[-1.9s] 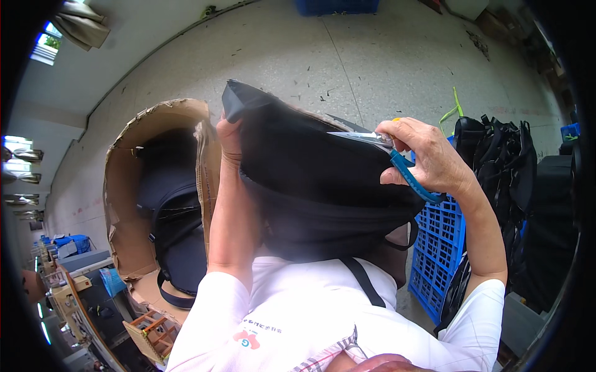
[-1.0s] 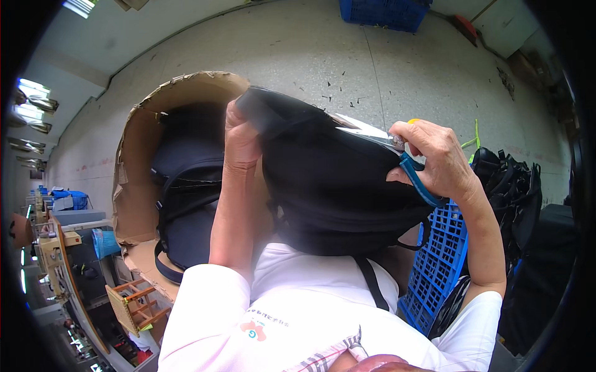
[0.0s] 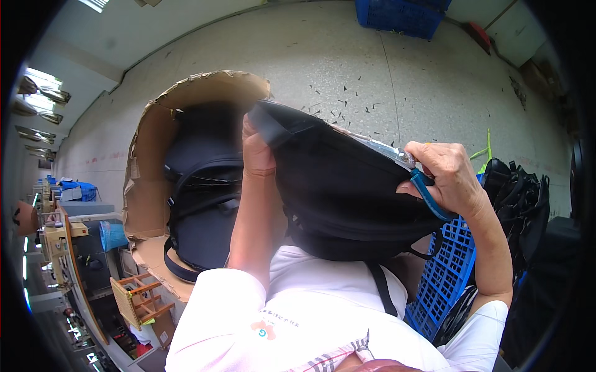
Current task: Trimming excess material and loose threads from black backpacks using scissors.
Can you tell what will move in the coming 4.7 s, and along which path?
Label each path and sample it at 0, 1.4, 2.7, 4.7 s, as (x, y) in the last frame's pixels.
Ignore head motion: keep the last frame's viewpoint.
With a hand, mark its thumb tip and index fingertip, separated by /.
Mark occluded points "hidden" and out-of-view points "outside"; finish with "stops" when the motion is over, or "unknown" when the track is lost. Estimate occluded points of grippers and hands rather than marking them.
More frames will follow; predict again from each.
scissors with blue and yellow handles: (410, 163) (390, 155) (413, 126) (512, 264)
black backpack panel with straps: (349, 191) (345, 188) (264, 211) hidden
left hand: (260, 121)/(273, 110) (271, 128)/(281, 116) (227, 159)/(223, 137) (433, 235)/(437, 221)
right hand: (396, 191)/(405, 156) (375, 194)/(386, 144) (397, 142)/(405, 106) (518, 257)/(515, 259)

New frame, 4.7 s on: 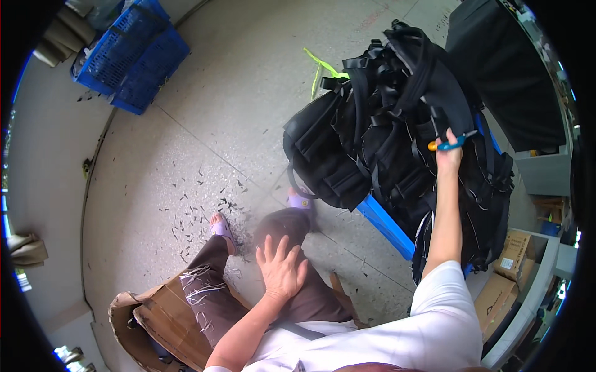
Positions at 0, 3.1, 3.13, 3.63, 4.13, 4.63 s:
scissors with blue and yellow handles: (451, 144) (289, 357) (286, 358) (288, 370) (265, 371) (245, 371)
black backpack panel with straps: (436, 88) (213, 365) (213, 366) (213, 370) outside outside
left hand: (305, 265)/(298, 249) (146, 353)/(139, 352) (146, 354)/(140, 353) (147, 357)/(141, 356) (149, 360)/(144, 358) (149, 360)/(146, 359)
right hand: (449, 132)/(450, 134) outside/(288, 341) outside/(287, 344) outside/(289, 367) outside/(264, 367) outside/(239, 365)

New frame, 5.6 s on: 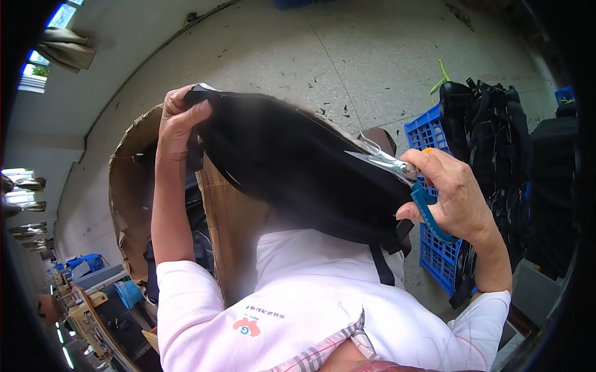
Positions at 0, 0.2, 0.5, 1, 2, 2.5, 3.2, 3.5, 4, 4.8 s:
scissors with blue and yellow handles: (410, 173) (405, 171) (408, 167) (395, 169) (369, 149) (360, 139) (355, 129) (359, 126) (394, 101) (397, 99)
black backpack panel with straps: (298, 167) (297, 167) (296, 166) (294, 168) (283, 166) (282, 165) (285, 163) (294, 158) (319, 148) (330, 150)
left hand: (208, 102)/(205, 92) (211, 108)/(212, 101) (210, 106)/(212, 101) (211, 111)/(213, 107) (216, 118)/(215, 115) (223, 119)/(222, 108) (232, 115)/(224, 94) (238, 106)/(241, 100) (270, 99)/(268, 93) (299, 79)/(296, 96)
right hand: (393, 222)/(409, 162) (388, 219)/(405, 160) (389, 215)/(404, 160) (379, 211)/(396, 162) (357, 188)/(370, 137) (346, 172)/(360, 129) (344, 168)/(352, 116) (345, 158)/(359, 124) (373, 138)/(384, 90) (384, 138)/(402, 92)

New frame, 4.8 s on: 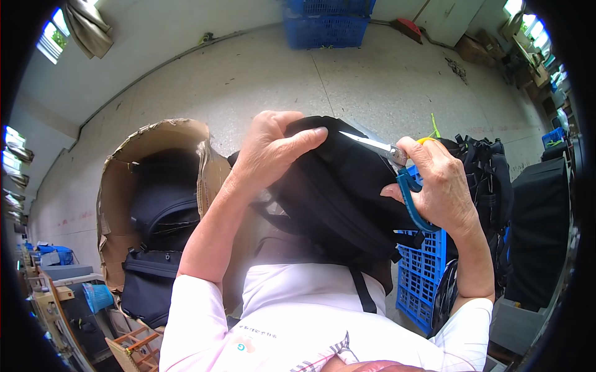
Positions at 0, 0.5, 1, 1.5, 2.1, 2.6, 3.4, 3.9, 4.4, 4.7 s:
scissors with blue and yellow handles: (399, 157) (396, 156) (396, 157) (413, 138) (409, 165) (405, 168) (408, 152) (401, 135) (493, 111) (443, 183)
black backpack panel with straps: (340, 195) (343, 196) (347, 199) (354, 195) (357, 195) (353, 193) (360, 198) (362, 193) (370, 138) (325, 135)
left hand: (325, 132)/(316, 145) (336, 142)/(322, 152) (345, 152)/(337, 155) (346, 144)/(330, 149) (338, 137)/(323, 146) (332, 132)/(323, 140) (349, 148)/(339, 150) (362, 142)/(354, 143) (290, 125)/(299, 115) (292, 81)/(296, 78)
right hand: (384, 189)/(403, 151) (384, 183)/(403, 151) (384, 184)/(402, 152) (385, 176)/(388, 139) (396, 204)/(405, 155) (389, 195)/(404, 162) (398, 191)/(408, 149) (381, 165)/(380, 123) (467, 124)/(467, 73) (423, 202)/(430, 167)

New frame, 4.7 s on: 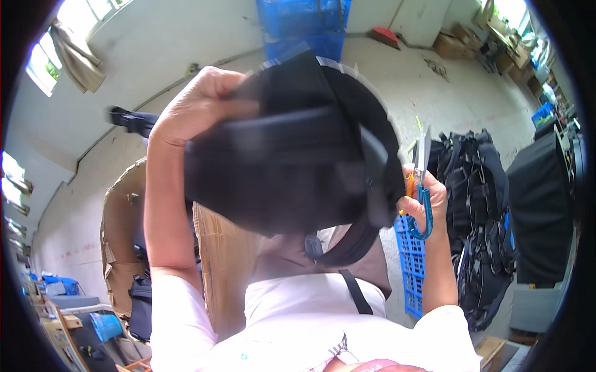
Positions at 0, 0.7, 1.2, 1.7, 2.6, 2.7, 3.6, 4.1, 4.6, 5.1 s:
scissors with blue and yellow handles: (418, 181) (414, 185) (408, 186) (405, 188) (389, 181) (390, 181) (414, 187) (412, 185) (408, 184) (394, 178)
black backpack panel with straps: (293, 153) (318, 221) (319, 225) (320, 227) (315, 223) (311, 221) (317, 216) (317, 214) (314, 213) (311, 215)
left hand: (259, 110)/(262, 107) (320, 182)/(315, 173) (325, 192)/(319, 182) (326, 202)/(321, 188) (233, 202)/(229, 187) (232, 196)/(231, 184) (235, 166)/(236, 157) (239, 164)/(238, 163) (239, 168)/(240, 160) (234, 171)/(237, 162)
right hand: (400, 202)/(405, 168) (403, 222)/(413, 178) (399, 217)/(411, 181) (397, 216)/(406, 178) (377, 202)/(371, 184) (379, 202)/(374, 185) (410, 232)/(415, 180) (405, 220)/(413, 177) (403, 217)/(409, 175) (392, 215)/(396, 170)

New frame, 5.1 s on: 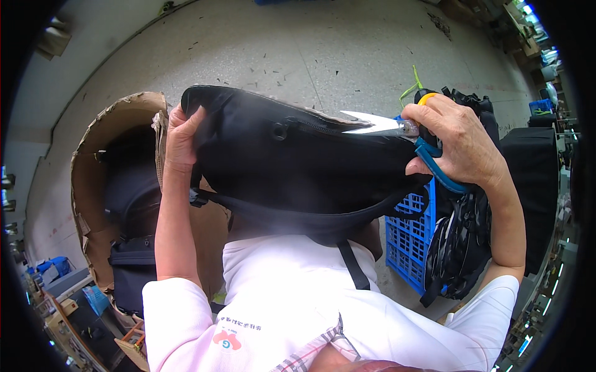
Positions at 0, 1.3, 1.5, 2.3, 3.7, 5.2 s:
scissors with blue and yellow handles: (410, 129) (375, 124) (372, 127) (350, 129) (297, 116) outside
black backpack panel with straps: (298, 163) (286, 168) (283, 169) (275, 176) (271, 181) hidden
left hand: (202, 110)/(205, 98) (194, 132)/(194, 119) (193, 134)/(194, 122) (198, 145)/(195, 132) (225, 153)/(219, 138) (73, 176)/(87, 170)
right hand: (403, 175)/(411, 120) (371, 164)/(378, 110) (369, 162)/(375, 116) (344, 166)/(355, 121) (294, 169)/(302, 106) outside

